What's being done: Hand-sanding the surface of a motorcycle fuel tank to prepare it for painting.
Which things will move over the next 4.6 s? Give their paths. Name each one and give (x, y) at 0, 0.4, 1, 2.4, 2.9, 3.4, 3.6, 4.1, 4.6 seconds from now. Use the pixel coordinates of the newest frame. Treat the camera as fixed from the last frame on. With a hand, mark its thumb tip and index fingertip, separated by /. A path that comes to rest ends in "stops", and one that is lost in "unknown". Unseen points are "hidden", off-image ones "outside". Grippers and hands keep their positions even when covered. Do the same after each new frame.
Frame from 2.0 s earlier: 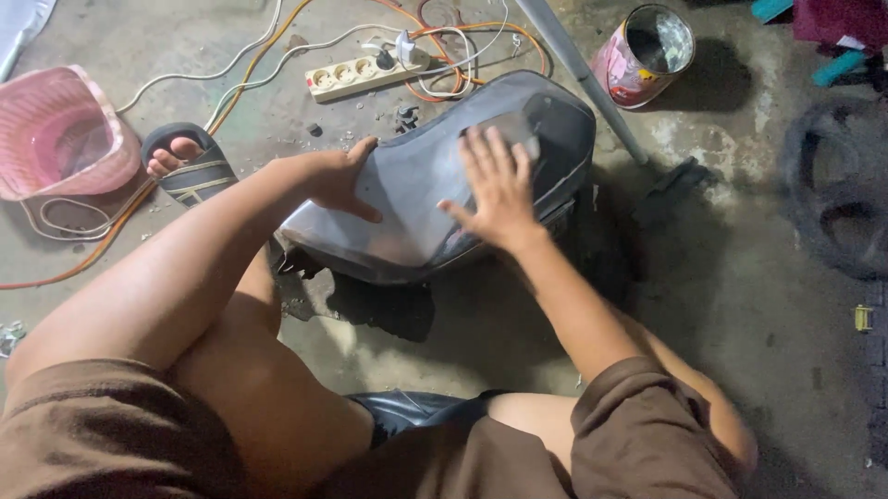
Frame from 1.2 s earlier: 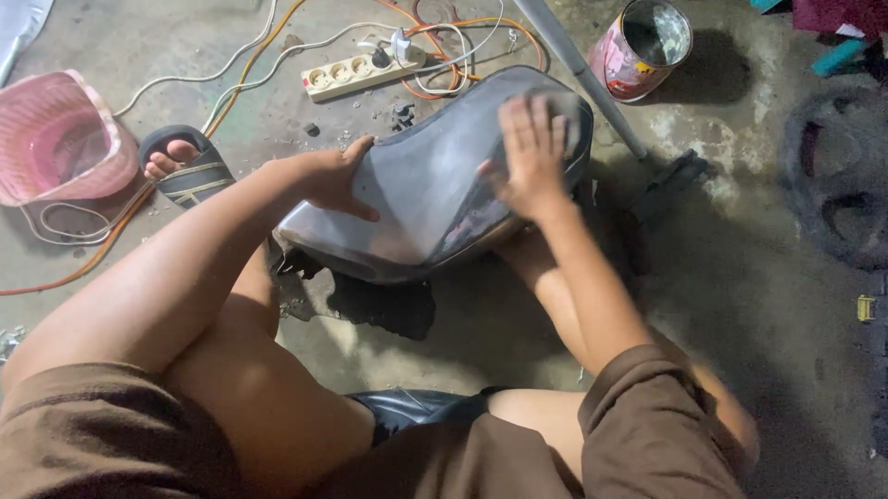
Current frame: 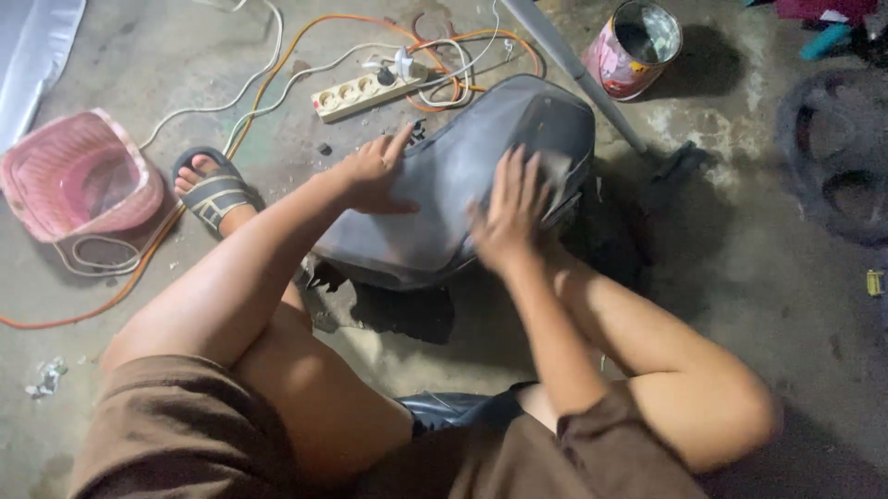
grey sandpaper sheet: (534, 180) (571, 152) (526, 202) (505, 214) (572, 117) (542, 158) (567, 113) (554, 146) (539, 146)
left hand: (412, 206)/(409, 124) (428, 200)/(427, 140) (448, 207)/(463, 148) (431, 209)/(444, 149) (430, 207)/(437, 140) stops
right hand: (468, 200)/(501, 156) (525, 153)/(554, 121) (467, 218)/(496, 178) (443, 241)/(477, 194) (500, 132)/(547, 91) (476, 195)/(506, 142) (497, 131)/(535, 88) (483, 173)/(524, 124) (466, 171)/(513, 122)

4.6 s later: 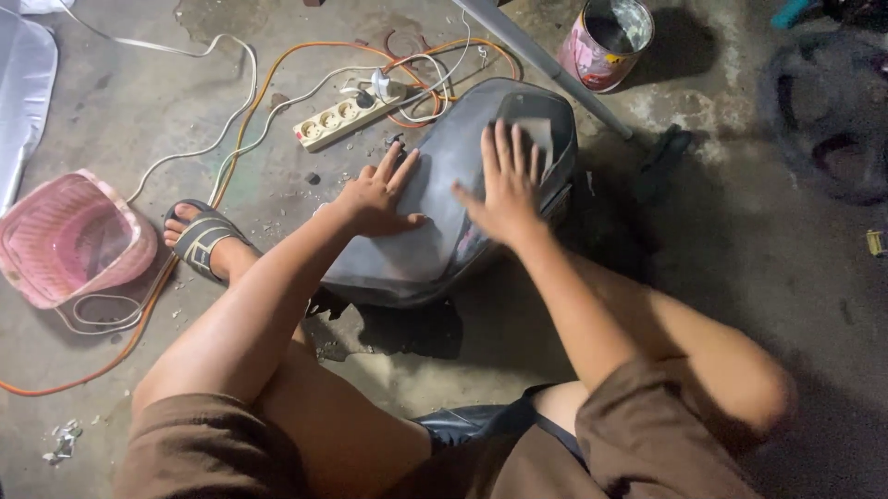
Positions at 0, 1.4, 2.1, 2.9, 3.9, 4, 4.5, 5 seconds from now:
grey sandpaper sheet: (520, 147) (502, 162) (520, 146) (525, 98) (533, 104) (532, 102) (508, 160) (529, 94)
right hand: (453, 184)/(490, 128) (439, 204)/(468, 149) (450, 185)/(486, 131) (456, 127)/(493, 82) (466, 131)/(502, 85) (463, 130)/(502, 84) (447, 208)/(476, 148) (465, 127)/(500, 76)

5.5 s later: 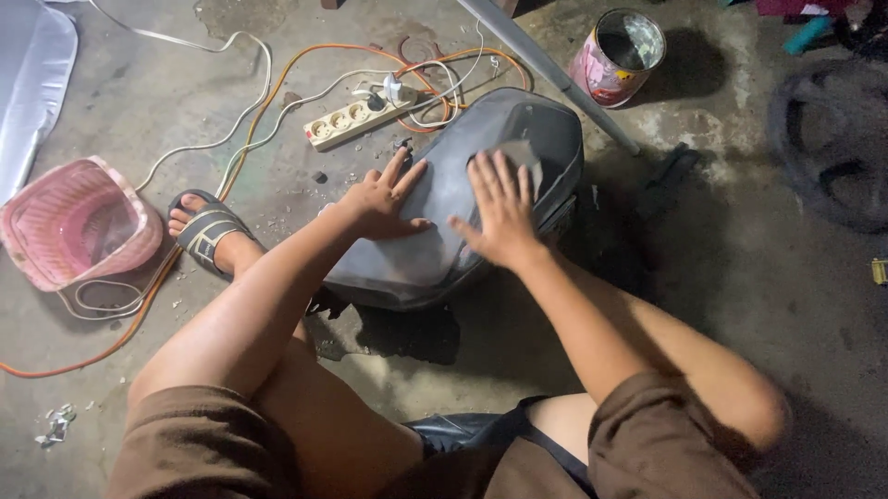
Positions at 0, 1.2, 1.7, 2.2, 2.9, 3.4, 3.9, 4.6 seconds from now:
grey sandpaper sheet: (508, 169) (536, 106) (479, 208) (541, 105) (556, 113) (550, 115) (519, 124) (546, 95)
right hand: (449, 217)/(471, 164) (475, 138)/(500, 94) (447, 277)/(444, 212) (482, 128)/(510, 88) (500, 134)/(526, 95) (489, 152)/(508, 104) (470, 163)/(485, 110) (492, 117)/(510, 84)

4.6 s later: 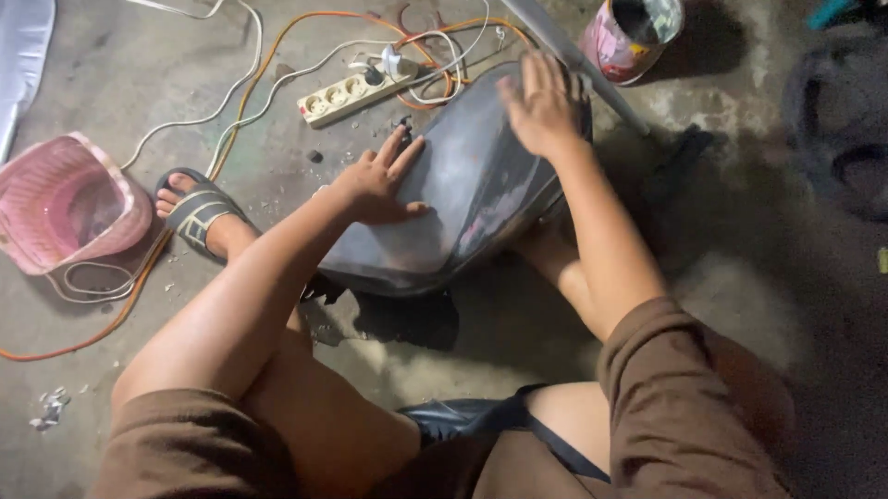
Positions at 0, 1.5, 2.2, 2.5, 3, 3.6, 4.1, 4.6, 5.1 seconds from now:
grey sandpaper sheet: (555, 80) (517, 201) (560, 106) (513, 189) (541, 137) (519, 144) (548, 129) (530, 112) (556, 111)
left hand: (423, 214)/(422, 145) (425, 212)/(420, 145) (421, 209)/(413, 144) (422, 210)/(414, 144) (420, 211)/(411, 144) (418, 214)/(408, 144) (412, 218)/(404, 146) (411, 215)/(399, 143) (407, 228)/(395, 149)
right hand: (498, 102)/(517, 68) (453, 238)/(487, 188) (488, 130)/(532, 89) (465, 231)/(481, 173) (483, 186)/(511, 125) (479, 201)/(487, 136) (502, 192)/(506, 128) (487, 181)/(488, 115) (520, 163)/(517, 104)

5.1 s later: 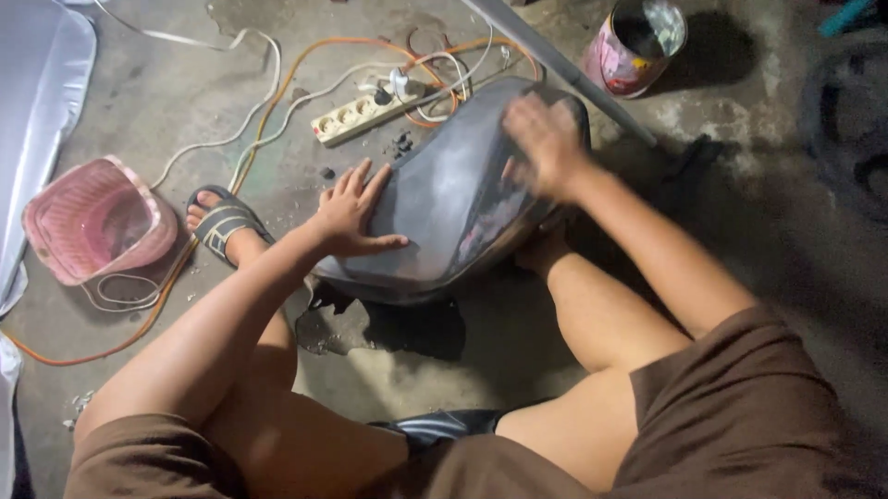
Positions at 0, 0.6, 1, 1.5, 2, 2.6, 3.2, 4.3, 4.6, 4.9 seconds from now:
grey sandpaper sheet: (545, 121) (539, 122) (558, 101) (540, 125) (458, 201) (455, 175) (451, 232) (464, 193) (487, 138) (448, 192)
left hand: (400, 244)/(386, 166) (399, 248)/(385, 158) (400, 247)/(386, 158) (404, 232)/(380, 159) (376, 187)/(361, 169) (381, 183)/(356, 157) (383, 190)/(358, 155) (382, 198)/(357, 156) stops
right hand: (508, 176)/(506, 115) (500, 174)/(501, 112) (498, 155)/(519, 90) (491, 195)/(496, 127) (459, 287)/(429, 216) (453, 256)/(435, 187) (464, 306)/(431, 233) (460, 281)/(429, 223) (456, 229)/(446, 163) (446, 267)/(423, 208)

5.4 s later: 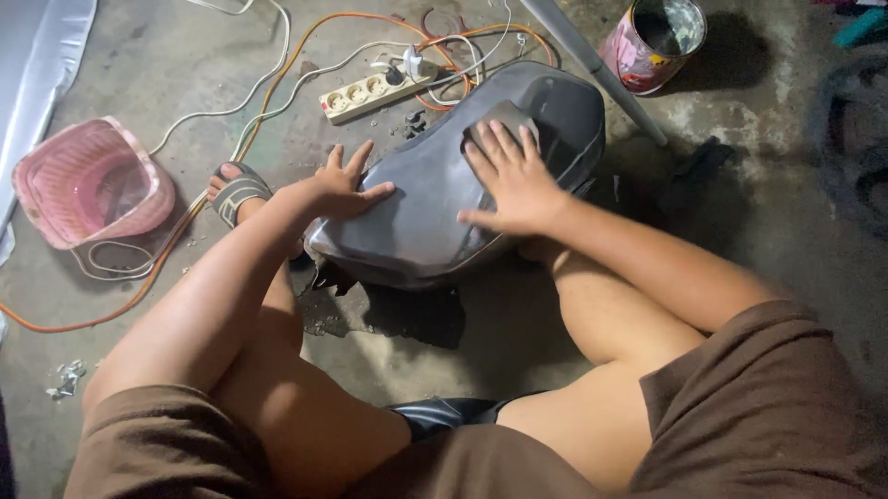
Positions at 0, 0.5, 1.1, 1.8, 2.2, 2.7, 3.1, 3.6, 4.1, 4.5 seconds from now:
grey sandpaper sheet: (501, 136) (458, 218) (500, 132) (446, 197) (462, 170) (475, 158) (472, 166) (435, 229) (448, 181) (449, 179)
right hand: (458, 230)/(466, 155) (447, 292)/(440, 215) (455, 221)/(464, 148) (434, 254)/(425, 191) (442, 239)/(441, 170) (437, 242)/(441, 167) (440, 246)/(438, 170) (435, 294)/(413, 221) (440, 259)/(426, 189) (442, 250)/(428, 188)

